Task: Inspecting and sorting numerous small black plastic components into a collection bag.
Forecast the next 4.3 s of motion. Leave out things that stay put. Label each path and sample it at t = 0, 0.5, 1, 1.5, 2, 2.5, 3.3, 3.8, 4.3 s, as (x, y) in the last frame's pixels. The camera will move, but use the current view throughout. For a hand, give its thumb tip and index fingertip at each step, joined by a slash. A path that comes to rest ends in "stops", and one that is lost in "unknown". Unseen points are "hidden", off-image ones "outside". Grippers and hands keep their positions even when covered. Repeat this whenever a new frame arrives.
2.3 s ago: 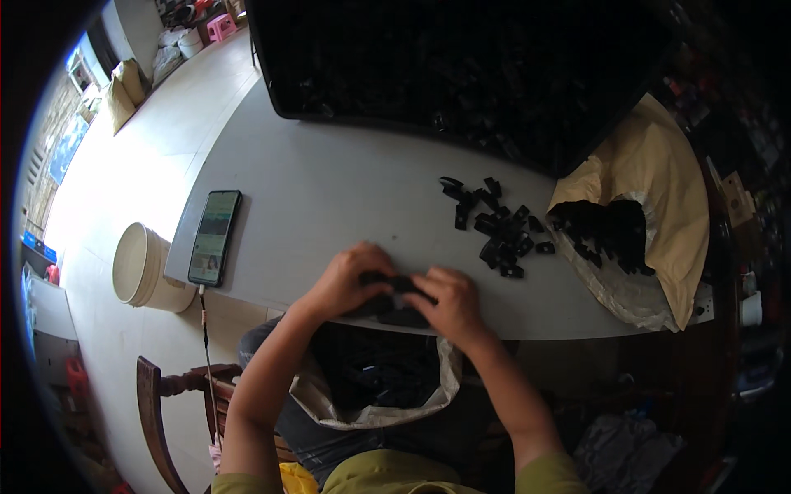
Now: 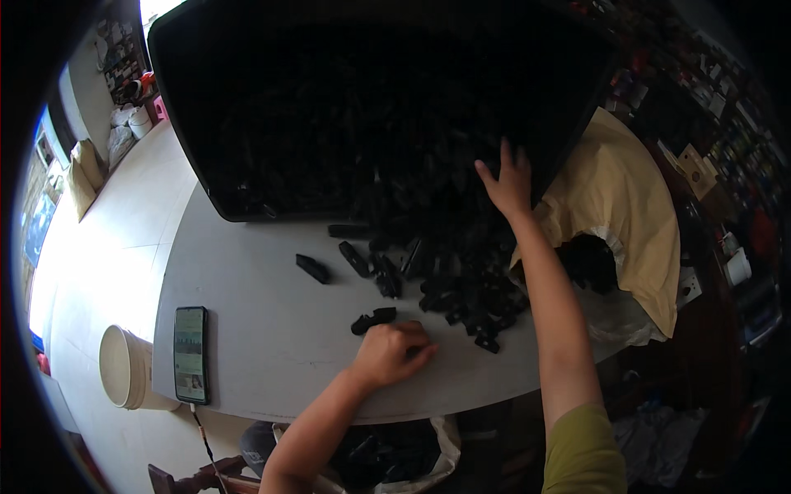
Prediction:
left hand: (431, 349)/(422, 349) (435, 351)/(427, 349) (435, 353)/(434, 346) (441, 356)/(451, 325) (432, 364)/(440, 319) (378, 372)/(374, 330) (390, 387)/(384, 360) (383, 373)/(378, 354) (390, 371)/(387, 354)
right hand: (476, 160)/(503, 137) (469, 159)/(492, 144) (419, 188)/(437, 178) (462, 181)/(477, 162) (379, 215)/(392, 191) (402, 252)/(404, 223) (459, 348)/(451, 334) (430, 364)/(418, 349) (435, 363)/(425, 350)

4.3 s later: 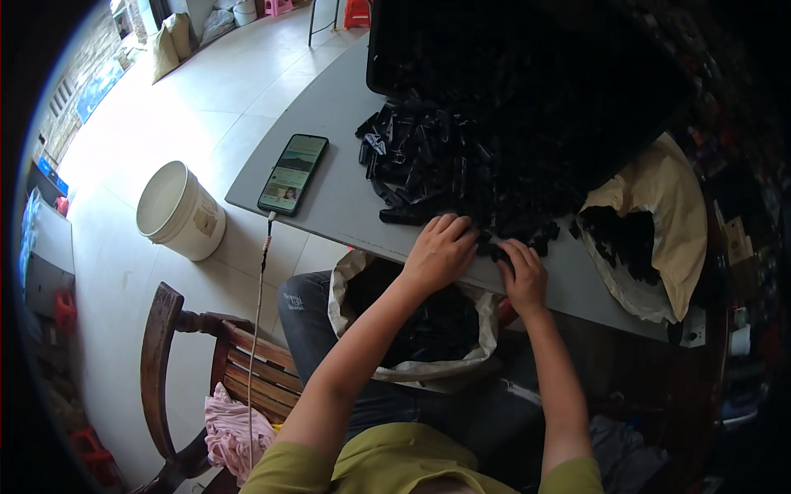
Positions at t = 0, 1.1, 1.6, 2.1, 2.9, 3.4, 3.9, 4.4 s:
long black plastic clip: hidden (446, 268) (455, 286) hidden hidden hidden hidden hidden
long black plastic clip: hidden (447, 237) (447, 237) (447, 237) (459, 267) (470, 280) hidden hidden
long black plastic clip: hidden (471, 232) (471, 232) (471, 232) (471, 232) (475, 231) (461, 260) (471, 281)
small black plastic cap: (498, 254) (509, 275) (477, 290) hidden hidden hidden hidden hidden
small black plastic cap: hidden (517, 248) (517, 248) (517, 248) (517, 248) (517, 247) (487, 260) hidden
left hand: (472, 246)/(476, 230) (450, 281)/(448, 247) (437, 291)/(443, 272) (433, 286)/(446, 267) (440, 274)/(445, 257) (454, 250)/(464, 227) (451, 276)/(457, 259) (436, 277)/(448, 261)
right hand: (503, 260)/(502, 243) (509, 281)/(506, 268) (469, 301)/(475, 279) (507, 263)/(520, 251) (472, 289)/(479, 270) (504, 252)/(517, 241) (482, 272)/(486, 248) (490, 277)/(498, 261)

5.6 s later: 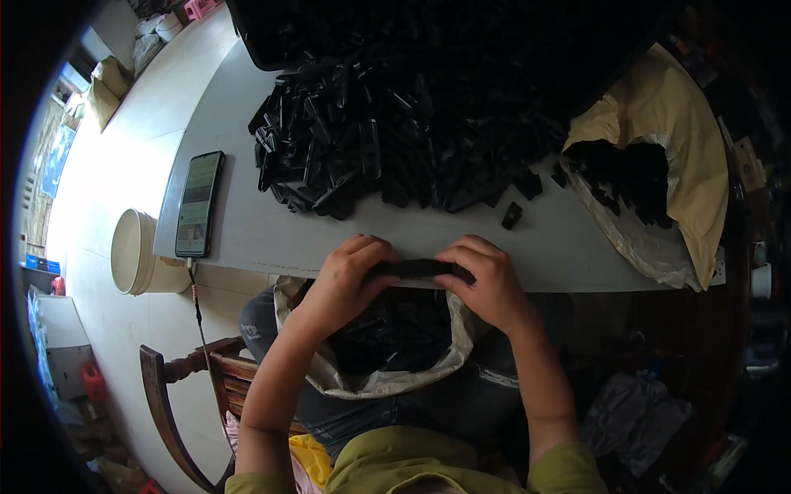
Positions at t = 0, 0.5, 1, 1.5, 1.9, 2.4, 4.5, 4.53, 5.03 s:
long black plastic clip: hidden hidden (418, 236) (423, 257) (442, 282) hidden hidden hidden hidden
long black plastic clip: hidden hidden hidden hidden hidden (442, 231) (444, 274) (444, 274) hidden
long black plastic clip: hidden hidden hidden hidden hidden hidden (382, 229) (382, 229) (393, 253)
small black plastic cap: (512, 216) (512, 216) (524, 218) (462, 265) hidden hidden hidden hidden hidden
small black plastic cap: hidden hidden hidden hidden hidden hidden (506, 195) (506, 195) (436, 257)
left hand: (391, 280)/(393, 257) (395, 276)/(400, 255) (400, 239)/(417, 225) (401, 261)/(406, 240) (433, 256)/(436, 231) (422, 249)/(428, 237) (391, 254)/(395, 225) (391, 255)/(392, 226) (377, 277)/(378, 249)
right hand: (437, 280)/(437, 257) (429, 268)/(442, 252) (515, 223)/(518, 201) (447, 267)/(452, 245) (487, 216)/(487, 205) (490, 197)/(501, 183) (497, 206)/(506, 189) (498, 206)/(508, 189) (432, 274)/(436, 251)

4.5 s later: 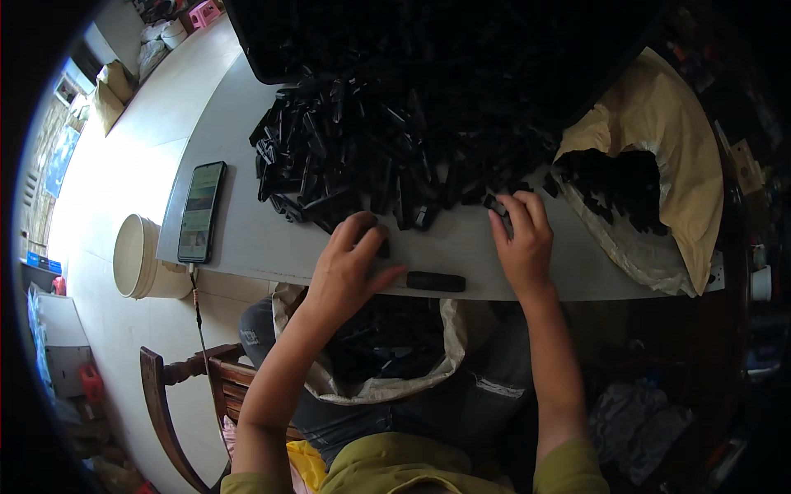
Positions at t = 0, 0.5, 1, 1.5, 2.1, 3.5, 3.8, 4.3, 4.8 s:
long black plastic clip: (374, 240) (385, 263) (404, 271) (413, 287) (413, 287) hidden hidden hidden hidden
long black plastic clip: hidden hidden hidden hidden (387, 228) (387, 228) (387, 228) (384, 242) (391, 256)
small black plastic cap: (496, 206) (427, 266) (435, 273) hidden hidden hidden hidden hidden hidden
small black plastic cap: hidden (507, 222) (507, 222) (507, 226) (482, 248) hidden hidden hidden hidden
left hand: (384, 265)/(384, 237) (370, 285)/(371, 259) (382, 283)/(389, 263) (428, 210)/(423, 200) (392, 269)/(392, 250) (248, 249)/(247, 231) (243, 221)/(245, 200) (380, 256)/(378, 242) (384, 265)/(396, 243)
right hand: (487, 217)/(497, 200) (424, 283)/(427, 261) (423, 285)/(422, 263) (504, 228)/(505, 207) (471, 251)/(467, 230) (484, 226)/(487, 199) (480, 214)/(487, 190) (477, 216)/(490, 198) (481, 213)/(490, 206)

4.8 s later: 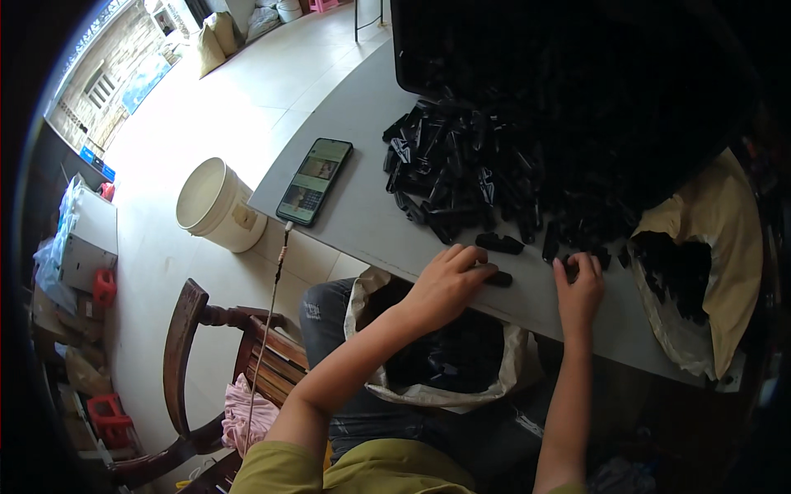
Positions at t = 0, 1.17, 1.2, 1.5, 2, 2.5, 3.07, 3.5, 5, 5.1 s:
long black plastic clip: (492, 277) (490, 295) (490, 296) (490, 294) (490, 298) (493, 295) (485, 298) stops
small black plastic cap: (571, 270) (517, 303) (517, 304) hidden hidden hidden hidden hidden hidden hidden
left hand: (477, 284)/(495, 268) (480, 308)/(483, 289) (480, 308)/(483, 290) (480, 306)/(483, 288) (474, 305)/(483, 289) (479, 300)/(486, 285) (307, 224)/(308, 201) (373, 232)/(374, 209) (374, 238)/(379, 211) unknown
right hand: (564, 264)/(573, 261) (506, 307)/(503, 272) (505, 310)/(503, 274) (505, 310)/(509, 282) (507, 316)/(504, 285) (489, 309)/(494, 284) stops

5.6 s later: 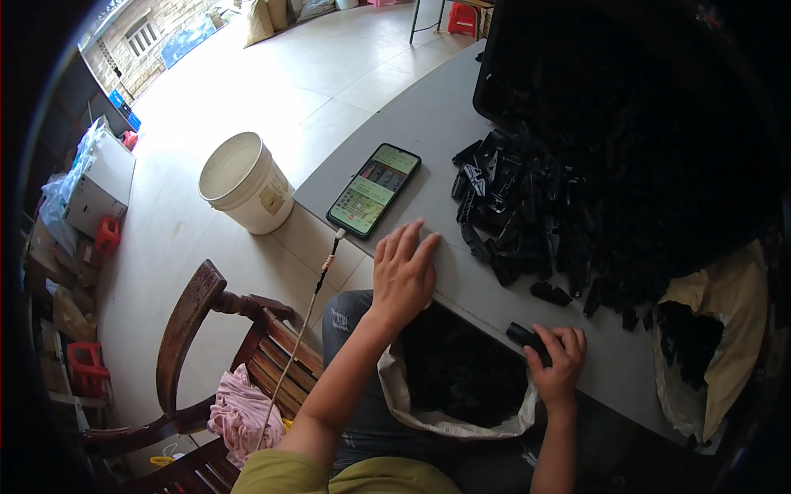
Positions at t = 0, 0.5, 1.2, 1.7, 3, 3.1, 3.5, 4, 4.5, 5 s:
long black plastic clip: (551, 294) (551, 294) (551, 294) (551, 294) (553, 293) (554, 294) (539, 325) (530, 337) (530, 346) hidden
small black plastic cap: hidden hidden hidden hidden (625, 315) (624, 320) (633, 330) (578, 345) (543, 356) hidden
left hand: (424, 261)/(434, 232) (426, 246)/(421, 219) (388, 283)/(380, 268) (391, 290)/(385, 273) (525, 316)/(546, 295) (531, 312)/(549, 290) (517, 333)/(542, 311) (517, 346)/(528, 329) (513, 351)/(529, 337) (343, 225)/(353, 205)
right hand: (525, 348)/(537, 329) (525, 348)/(537, 329) (527, 348)/(539, 327) (528, 346)/(540, 326) (626, 320)/(634, 311) (624, 325)/(632, 315) (631, 329)/(638, 318) (567, 346)/(570, 331) (528, 363)/(538, 341) (600, 326)/(603, 306)

